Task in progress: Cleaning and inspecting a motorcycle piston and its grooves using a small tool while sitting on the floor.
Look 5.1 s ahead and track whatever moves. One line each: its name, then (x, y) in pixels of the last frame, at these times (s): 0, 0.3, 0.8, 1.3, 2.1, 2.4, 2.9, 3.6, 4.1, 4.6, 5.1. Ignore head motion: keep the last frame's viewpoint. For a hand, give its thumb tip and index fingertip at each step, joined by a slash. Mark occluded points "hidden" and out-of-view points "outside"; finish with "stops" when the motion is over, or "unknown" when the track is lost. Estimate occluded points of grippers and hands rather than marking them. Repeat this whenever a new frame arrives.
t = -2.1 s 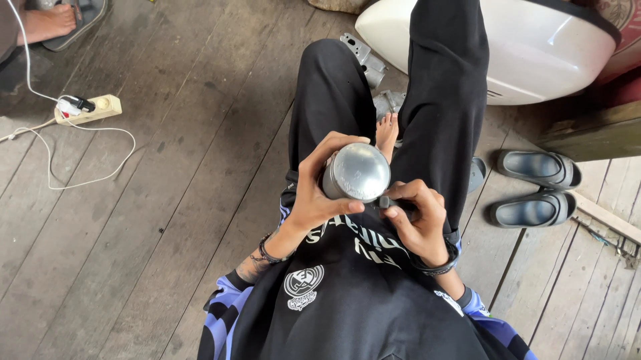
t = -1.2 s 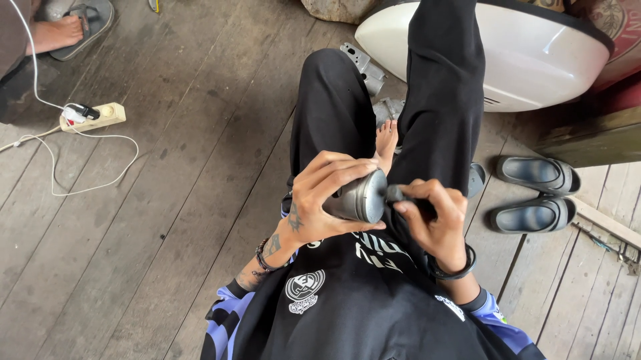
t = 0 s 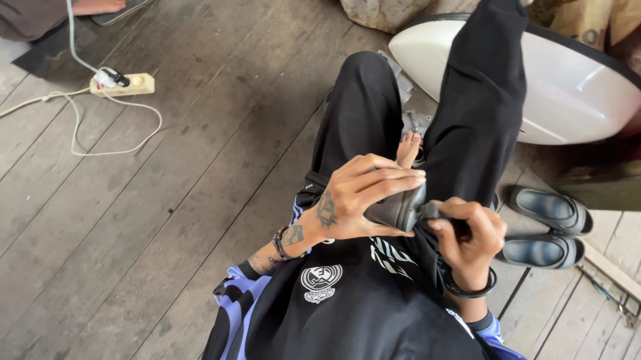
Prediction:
small dark gray abrasive tool: (431, 210) (431, 209) (435, 211) (430, 215) (429, 205) (425, 198) (429, 186) (424, 211) (408, 220) (422, 207) (421, 207)
left hand: (423, 226)/(420, 182) (421, 224)/(415, 171) (423, 228)/(421, 176) (424, 226)/(423, 177) (425, 224)/(420, 168) (421, 224)/(420, 169) stops
right hand: (429, 217)/(438, 206) (428, 216)/(436, 208) (430, 218)/(439, 209) (429, 220)/(437, 212) (429, 211)/(434, 205) (427, 204)/(429, 198) (431, 195)/(435, 189) (425, 216)/(428, 208) (407, 224)/(413, 217) (420, 214)/(428, 208) (420, 213)/(428, 208)

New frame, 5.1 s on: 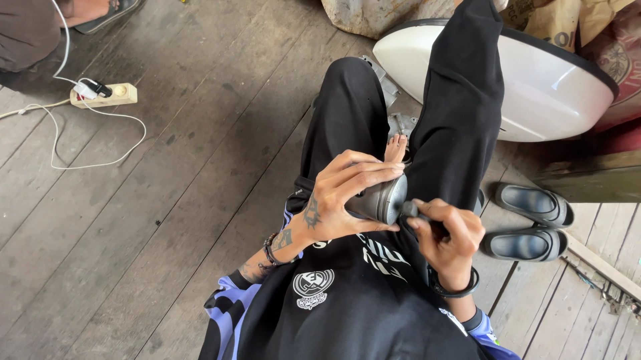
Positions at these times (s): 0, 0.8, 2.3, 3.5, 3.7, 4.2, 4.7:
small dark gray abrasive tool: (410, 209) (415, 194) (411, 208) (410, 195) (412, 203) (411, 210) (410, 212)
left hand: (409, 225)/(402, 175) (408, 225)/(402, 177) (408, 235)/(412, 185) (407, 230)/(408, 178) (406, 229)/(408, 177) (407, 231)/(411, 183) (414, 232)/(417, 187)
right hand: (409, 214)/(417, 209) (414, 200)/(421, 195) (412, 214)/(414, 206) (411, 202)/(413, 192) (414, 210)/(414, 199) (409, 215)/(412, 205) (412, 218)/(413, 211)

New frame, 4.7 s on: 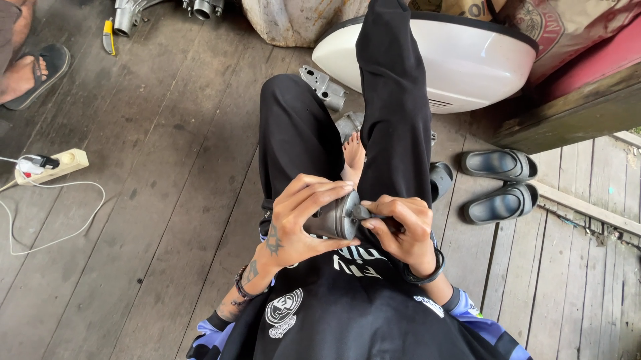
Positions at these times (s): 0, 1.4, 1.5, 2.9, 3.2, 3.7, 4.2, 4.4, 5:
silver metal piston: (332, 215) (331, 215) (330, 212) (327, 217) (328, 214) (323, 216) (315, 220) stops
small dark gray abrasive tool: (360, 212) (354, 213) (354, 221) (362, 193) (359, 212) (362, 211) (368, 224) (365, 217) (358, 207)
left hand: (364, 232)/(353, 189) (362, 229)/(351, 189) (362, 229)/(348, 186) (359, 233)/(344, 189) (360, 230)/(344, 186) (357, 243)/(338, 185) (348, 254)/(331, 184) (345, 256)/(331, 184) (339, 258)/(334, 186)
right hand: (362, 219)/(364, 210) (356, 219)/(358, 210) (354, 226)/(357, 216) (363, 201)/(367, 195) (355, 220)/(363, 211) (361, 219)/(368, 206) (367, 229)/(372, 214) (365, 222)/(371, 206) (360, 212)/(366, 198)

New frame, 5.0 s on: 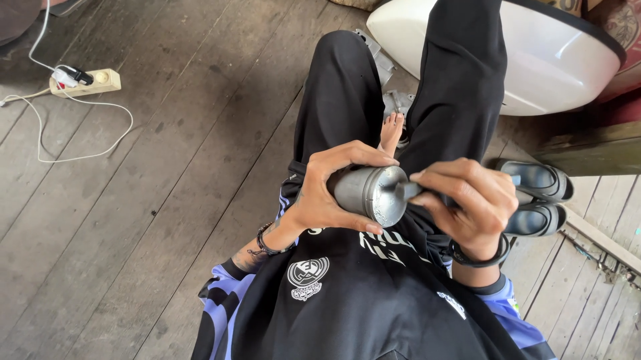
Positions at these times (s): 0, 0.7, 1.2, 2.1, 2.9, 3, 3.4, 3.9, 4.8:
small dark gray abrasive tool: (410, 189) (403, 188) (406, 195) (401, 209) (411, 185) (411, 192) (408, 200) (405, 212) (413, 187)
left hand: (383, 237)/(392, 161) (380, 231)/(398, 169) (390, 232)/(403, 170) (381, 222)/(385, 152) (390, 241)/(397, 173) (390, 241)/(398, 173) (385, 237)/(395, 169) (381, 229)/(389, 162) (386, 244)/(398, 174)
right hand: (413, 195)/(420, 182) (408, 194)/(413, 181) (413, 200)/(417, 190) (401, 215)/(405, 201) (409, 193)/(415, 181) (408, 200)/(416, 187) (405, 207)/(412, 193) (403, 218)/(410, 203) (411, 195)/(419, 181)

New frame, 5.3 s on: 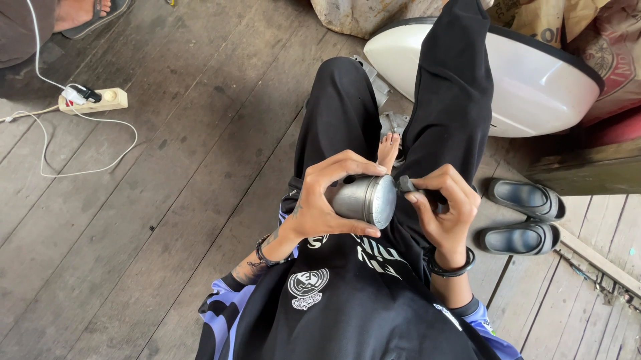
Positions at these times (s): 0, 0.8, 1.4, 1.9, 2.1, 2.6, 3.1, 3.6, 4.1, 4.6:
small dark gray abrasive tool: (407, 184) (405, 213) (401, 216) (409, 204) stops
left hand: (382, 238)/(383, 172) (387, 248)/(388, 181) (385, 248)/(385, 179) (386, 250)/(386, 183) (384, 248)/(385, 181) (387, 248)/(385, 180) (386, 252)/(387, 184) (384, 250)/(385, 183) (382, 255)/(386, 184) (383, 255)/(387, 185)
right hand: (405, 191)/(411, 181) (400, 221)/(407, 207) (397, 224)/(402, 208) (404, 213)/(410, 197) (404, 208)/(411, 194) (405, 213)/(410, 197) (408, 210)/(412, 195) (403, 218)/(409, 202) (404, 212)/(411, 198) (405, 212)/(411, 197)

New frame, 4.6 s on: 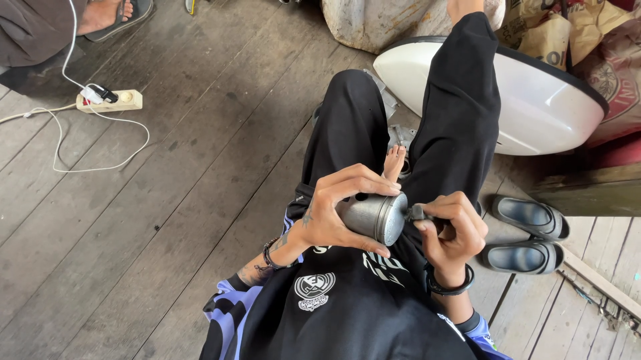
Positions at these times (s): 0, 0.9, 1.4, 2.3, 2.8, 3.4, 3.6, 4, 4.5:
small dark gray abrasive tool: (417, 212) (413, 223) (407, 238) (416, 206) (418, 205) (415, 210) (398, 241) (416, 206) (425, 207)
right hand: (413, 220)/(419, 205) (409, 231)/(416, 219) (407, 244)/(412, 229) (416, 214)/(420, 204) (418, 214)/(420, 204) (416, 218)/(414, 207) (397, 246)/(399, 229) (419, 212)/(417, 202) (431, 215)/(419, 208)

